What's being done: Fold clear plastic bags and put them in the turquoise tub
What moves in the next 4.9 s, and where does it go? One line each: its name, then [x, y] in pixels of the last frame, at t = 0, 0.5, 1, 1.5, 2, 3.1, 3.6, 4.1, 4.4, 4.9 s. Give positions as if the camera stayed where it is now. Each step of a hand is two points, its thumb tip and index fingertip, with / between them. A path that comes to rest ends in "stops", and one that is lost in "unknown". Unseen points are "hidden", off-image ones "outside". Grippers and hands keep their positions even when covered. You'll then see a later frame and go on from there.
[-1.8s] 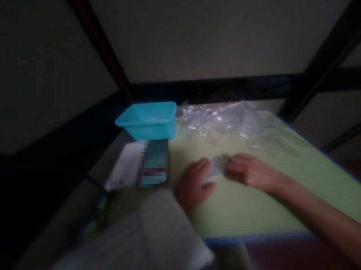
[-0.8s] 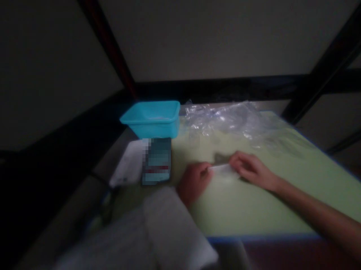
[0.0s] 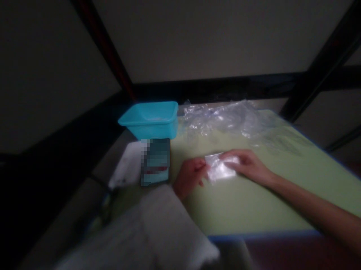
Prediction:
small folded clear plastic bag: [221, 167] [222, 163] [220, 167] [219, 166] [221, 163] [197, 127] [153, 110] [162, 116] [174, 102] [175, 118]
turquoise plastic tub: [151, 121] [151, 121] [151, 121] [151, 121] [151, 121] [151, 121] [149, 121] [149, 119] [150, 118] [173, 115]
left hand: [211, 168]/[210, 172] [211, 167]/[210, 155] [211, 170]/[212, 166] [211, 169]/[210, 158] [213, 174]/[211, 156] [178, 141]/[169, 133] [161, 134]/[155, 130] unknown
right hand: [224, 164]/[220, 161] [225, 162]/[221, 160] [222, 168]/[217, 164] [222, 166]/[216, 158] [223, 163]/[216, 154] [197, 127]/[197, 117] [155, 106]/[152, 102] [160, 111]/[160, 105] [170, 95]/[171, 89] [180, 107]/[170, 107]

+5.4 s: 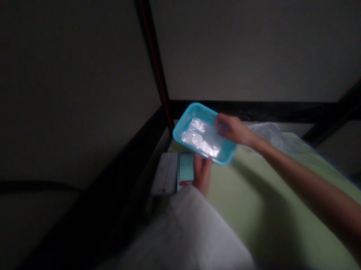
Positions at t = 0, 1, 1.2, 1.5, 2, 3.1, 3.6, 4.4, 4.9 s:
small folded clear plastic bag: [213, 137] [207, 140] [207, 141] [207, 140] [206, 140] [204, 139] [195, 134] [190, 131] [190, 131]
turquoise plastic tub: [205, 133] [202, 134] [203, 135] [203, 134] [204, 135] [201, 135] [188, 130] stops
left hand: [213, 156]/[207, 148] [212, 156]/[206, 152] [212, 155]/[207, 151] [212, 155]/[207, 149] [213, 155]/[207, 150] [211, 154]/[205, 150] [197, 144]/[193, 146] [188, 143]/[186, 142] [233, 182]/[231, 181]
right hand: [221, 133]/[215, 128] [210, 133]/[205, 128] [207, 135]/[205, 128] [211, 139]/[209, 133] [209, 142]/[209, 138] [213, 134]/[202, 126] [228, 132]/[217, 127] [251, 162]/[245, 160] [235, 151]/[234, 141]

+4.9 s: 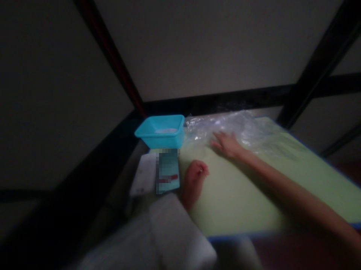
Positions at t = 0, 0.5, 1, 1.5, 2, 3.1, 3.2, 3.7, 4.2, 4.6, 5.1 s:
large clear plastic bag: [217, 140] [233, 148] [254, 157] [233, 164] [225, 149] [227, 166] [226, 169] [231, 173] [233, 174] [230, 175] [232, 172]
left hand: [207, 171]/[206, 171] [203, 167]/[199, 159] [212, 168]/[210, 160] [209, 168]/[208, 173] [206, 166]/[208, 169] [212, 179]/[216, 183] [208, 176]/[211, 182] [223, 198]/[228, 177] [224, 211]/[225, 178] [224, 212]/[224, 177] [254, 193]/[244, 168]
right hand: [212, 143]/[212, 133] [251, 134]/[246, 130] [255, 143]/[243, 134] [250, 145]/[244, 136] [249, 142]/[246, 132] [255, 143]/[242, 141] [254, 142]/[244, 141] [239, 177]/[244, 184] [243, 173]/[245, 175] [235, 196]/[226, 166] [246, 198]/[235, 168]

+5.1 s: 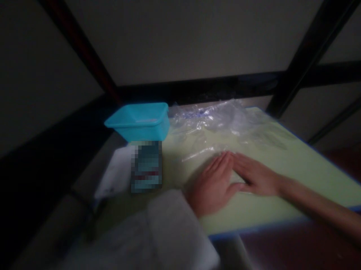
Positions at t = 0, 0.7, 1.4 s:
left hand: [241, 186]/[232, 160] [214, 182]/[212, 162] [213, 190]/[212, 166]
right hand: [233, 191]/[222, 160] [236, 187]/[228, 157] [229, 150]/[229, 150]

